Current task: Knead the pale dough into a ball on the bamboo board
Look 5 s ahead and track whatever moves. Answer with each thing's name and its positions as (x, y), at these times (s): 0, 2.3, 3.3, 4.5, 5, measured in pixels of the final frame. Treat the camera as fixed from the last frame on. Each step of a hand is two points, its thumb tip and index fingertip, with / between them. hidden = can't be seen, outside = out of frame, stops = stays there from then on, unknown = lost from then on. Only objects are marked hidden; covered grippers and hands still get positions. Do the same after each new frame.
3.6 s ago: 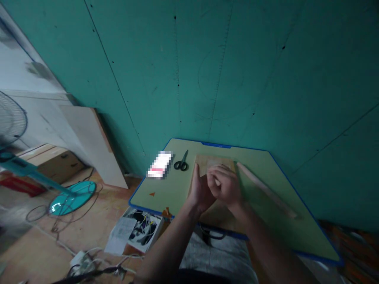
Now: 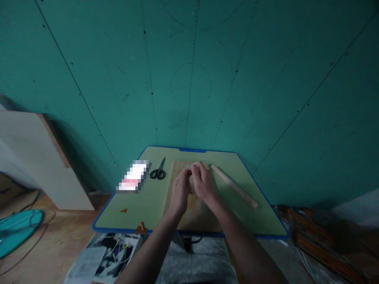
pale dough: (191, 185) (189, 196) (186, 186) hidden hidden
right hand: (192, 166)/(190, 173) (187, 176)/(191, 194) (193, 193)/(188, 181) unknown

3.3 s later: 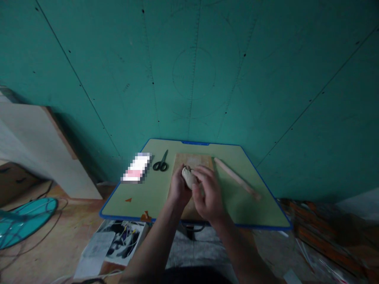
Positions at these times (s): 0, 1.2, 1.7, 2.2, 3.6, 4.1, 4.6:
pale dough: (189, 177) hidden hidden (188, 179) (194, 185) (184, 189) hidden

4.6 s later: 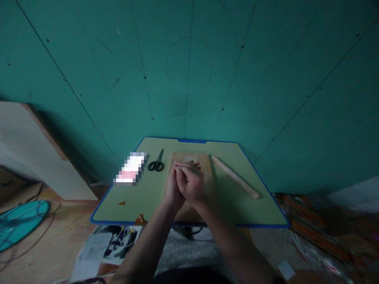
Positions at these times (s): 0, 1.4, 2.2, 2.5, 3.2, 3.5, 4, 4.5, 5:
pale dough: hidden hidden (172, 194) (180, 184) (192, 178) (195, 176) (188, 170) (186, 174) (184, 178)
left hand: (182, 164)/(191, 162) (174, 167)/(187, 162) (162, 169)/(184, 166) (170, 172)/(192, 170) (193, 205)/(180, 182) (202, 218)/(180, 184) stops
right hand: (176, 171)/(169, 171) (178, 177)/(169, 163) (169, 192)/(172, 166) (173, 183)/(171, 172) (178, 177)/(176, 171) (190, 168)/(186, 164) (181, 167)/(181, 160) (173, 166)/(175, 157) (175, 177)/(177, 164)

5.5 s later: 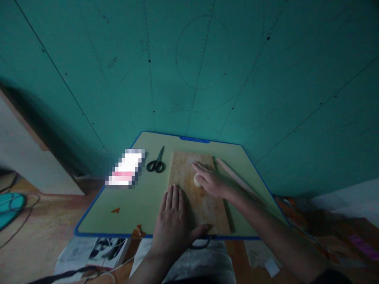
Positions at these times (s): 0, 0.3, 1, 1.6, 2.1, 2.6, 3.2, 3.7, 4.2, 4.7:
pale dough: (198, 180) hidden hidden (200, 181) (196, 174) (190, 170) (190, 171) (191, 172) (185, 171) (190, 174)
left hand: (208, 226)/(183, 189) (206, 226)/(183, 189) (204, 225)/(185, 188) (205, 225)/(183, 189) (204, 225)/(183, 189) (202, 225)/(183, 189) (203, 225)/(184, 188) (188, 189)/(192, 168) (194, 172)/(191, 164) (199, 188)/(196, 192)
right hand: (193, 176)/(189, 165) (164, 172)/(167, 158) (176, 180)/(176, 172) (197, 173)/(193, 166) (189, 164)/(187, 159) (185, 160)/(185, 153) unknown

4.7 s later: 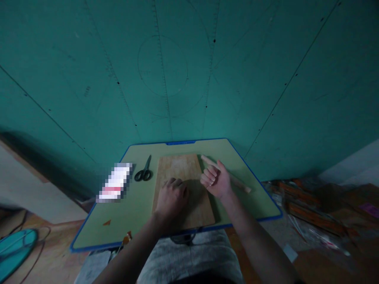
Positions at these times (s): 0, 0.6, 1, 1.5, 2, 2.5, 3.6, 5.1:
pale dough: (171, 176) (174, 179) (177, 181) stops
left hand: (185, 187)/(184, 192) (188, 176)/(188, 179) (197, 191)/(196, 172) (199, 198)/(194, 172) (200, 197)/(196, 172) (192, 189)/(195, 174) (187, 189)/(186, 188) (185, 198)/(192, 183)
right hand: (216, 158)/(216, 176) (215, 164)/(216, 174) (212, 191)/(215, 181) (206, 197)/(214, 188) (205, 199)/(214, 191) (198, 196)/(211, 193) (193, 192)/(207, 197) (190, 196)/(200, 191)

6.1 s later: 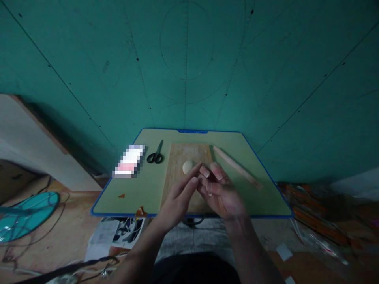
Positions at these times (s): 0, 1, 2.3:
left hand: (196, 177)/(201, 163) (207, 198)/(212, 197) (205, 194)/(203, 205)
right hand: (208, 186)/(219, 179) (214, 200)/(227, 188) (210, 195)/(222, 185)

